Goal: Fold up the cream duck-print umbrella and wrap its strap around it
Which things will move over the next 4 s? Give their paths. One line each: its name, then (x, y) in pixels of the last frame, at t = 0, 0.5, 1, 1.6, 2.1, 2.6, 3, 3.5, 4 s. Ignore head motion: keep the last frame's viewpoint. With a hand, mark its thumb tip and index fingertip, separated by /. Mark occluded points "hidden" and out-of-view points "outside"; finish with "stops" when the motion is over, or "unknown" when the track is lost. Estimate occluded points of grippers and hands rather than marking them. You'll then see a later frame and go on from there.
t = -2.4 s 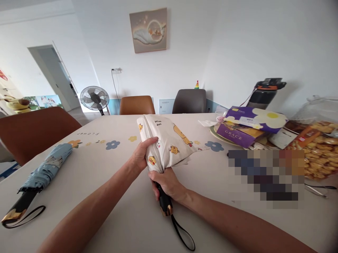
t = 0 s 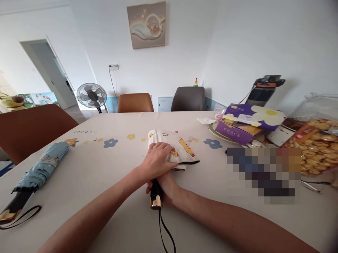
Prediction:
cream duck-print umbrella: (160, 157) (159, 157) (158, 156) (163, 155) (157, 153) (156, 154) (156, 146) (162, 147) (160, 148)
left hand: (174, 162)/(177, 154) (179, 161)/(179, 161) (180, 150)/(181, 155) (169, 126)/(176, 119) (117, 155)/(127, 137) (121, 159)/(126, 145) (127, 158)/(127, 143) (125, 140)/(125, 138) unknown

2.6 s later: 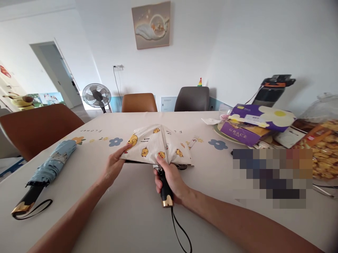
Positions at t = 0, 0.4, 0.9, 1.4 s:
cream duck-print umbrella: (161, 153) (161, 146) (167, 147) (166, 148)
left hand: (127, 158)/(132, 145) (132, 156)/(132, 143) (131, 139)/(130, 138) unknown
right hand: (158, 156)/(157, 173) (158, 160)/(163, 168) stops

